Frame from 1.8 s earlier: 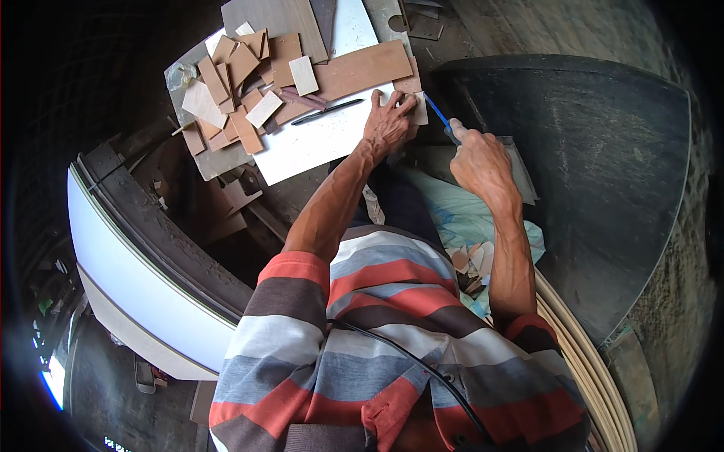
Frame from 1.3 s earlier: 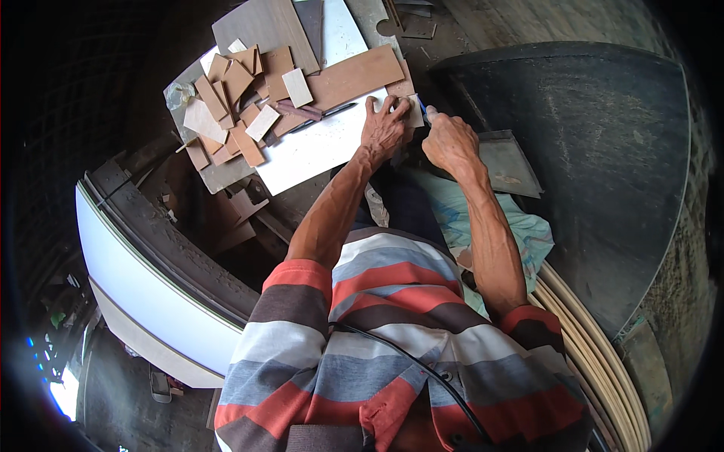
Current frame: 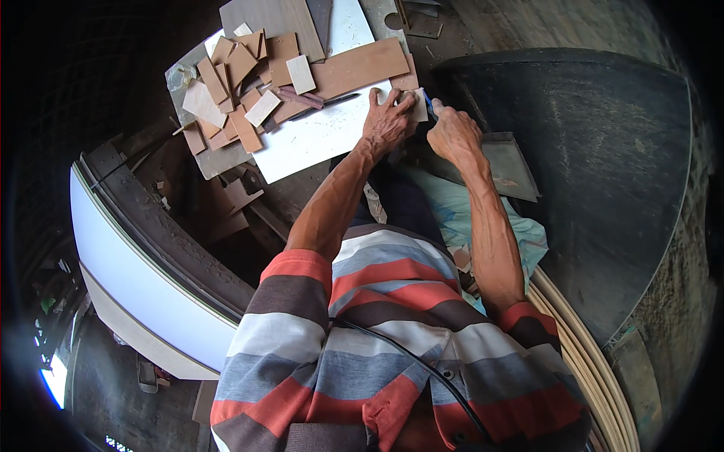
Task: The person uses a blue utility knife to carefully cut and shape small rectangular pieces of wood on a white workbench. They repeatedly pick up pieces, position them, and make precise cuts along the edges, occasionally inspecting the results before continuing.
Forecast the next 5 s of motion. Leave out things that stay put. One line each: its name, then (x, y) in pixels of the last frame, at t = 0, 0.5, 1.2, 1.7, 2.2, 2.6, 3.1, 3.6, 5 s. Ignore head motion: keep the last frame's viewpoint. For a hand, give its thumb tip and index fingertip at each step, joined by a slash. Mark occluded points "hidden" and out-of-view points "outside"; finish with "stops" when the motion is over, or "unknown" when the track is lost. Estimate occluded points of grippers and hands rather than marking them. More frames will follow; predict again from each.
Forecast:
right hand: (445, 129)/(441, 111) (460, 131)/(455, 120) (458, 132)/(451, 120) (454, 130)/(449, 120) (455, 138)/(449, 120) (449, 136)/(445, 118) (452, 140)/(450, 128) (454, 140)/(449, 123) (448, 133)/(445, 121)

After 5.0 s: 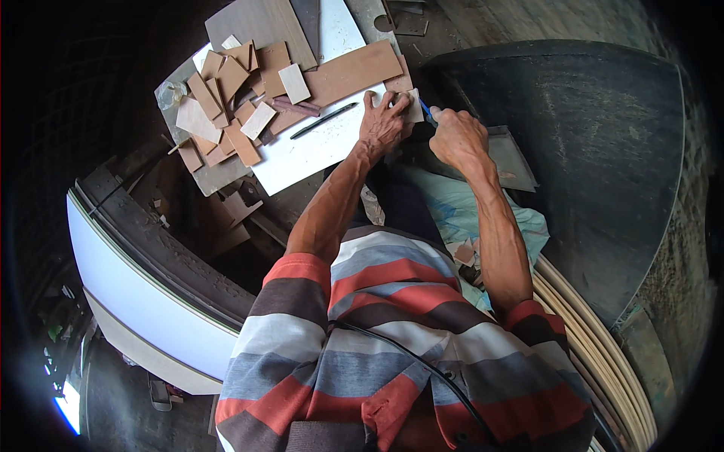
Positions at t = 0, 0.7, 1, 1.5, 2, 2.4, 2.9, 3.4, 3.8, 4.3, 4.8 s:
blue cutting tool: (428, 112) (439, 122) (438, 122) (431, 120) (428, 116) (433, 124) (428, 116) (437, 125) (428, 115) (438, 124) (430, 119)
right hand: (447, 133)/(442, 120) (455, 142)/(450, 131) (455, 144)/(449, 129) (453, 147)/(449, 131) (447, 143)/(440, 120) (453, 155)/(446, 128) (447, 145)/(441, 121) (453, 151)/(448, 136) (447, 142)/(441, 126) (457, 151)/(451, 133) (452, 146)/(446, 130)

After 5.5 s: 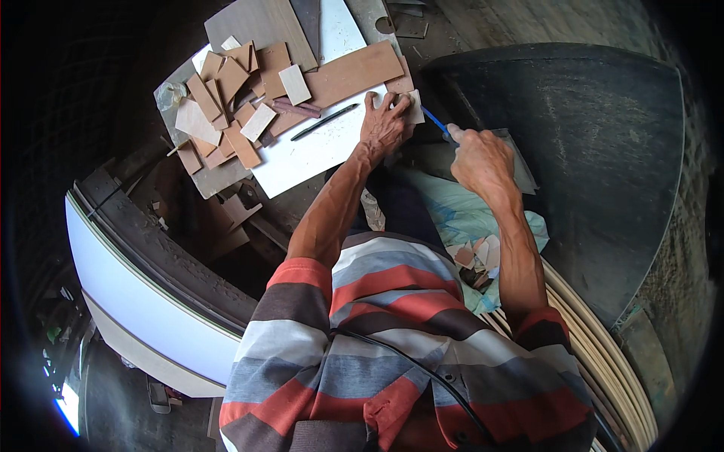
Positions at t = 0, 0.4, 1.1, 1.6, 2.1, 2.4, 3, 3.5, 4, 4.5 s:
right hand: (465, 153)/(459, 138) (460, 145)/(455, 132) (450, 140)/(446, 128) (460, 149)/(456, 136) (458, 156)/(451, 134) (458, 158)/(452, 136) (455, 161)/(447, 133) (455, 148)/(447, 131) (461, 142)/(455, 132) (463, 146)/(458, 135)

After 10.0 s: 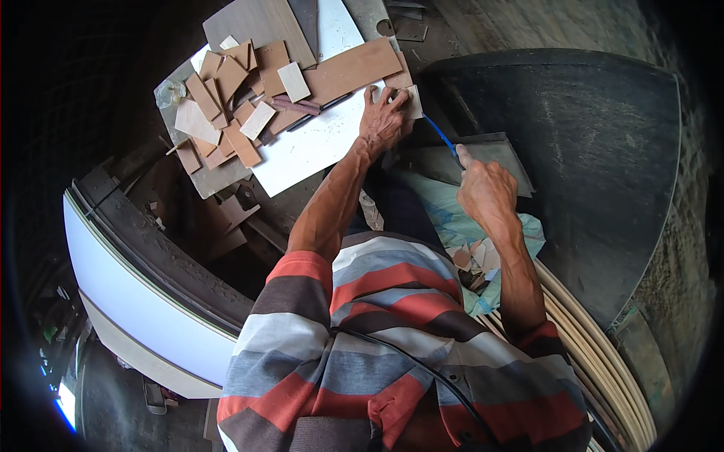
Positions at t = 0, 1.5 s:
blue cutting tool: (445, 138) (452, 160)
right hand: (467, 173)/(458, 147) (463, 185)/(466, 172)

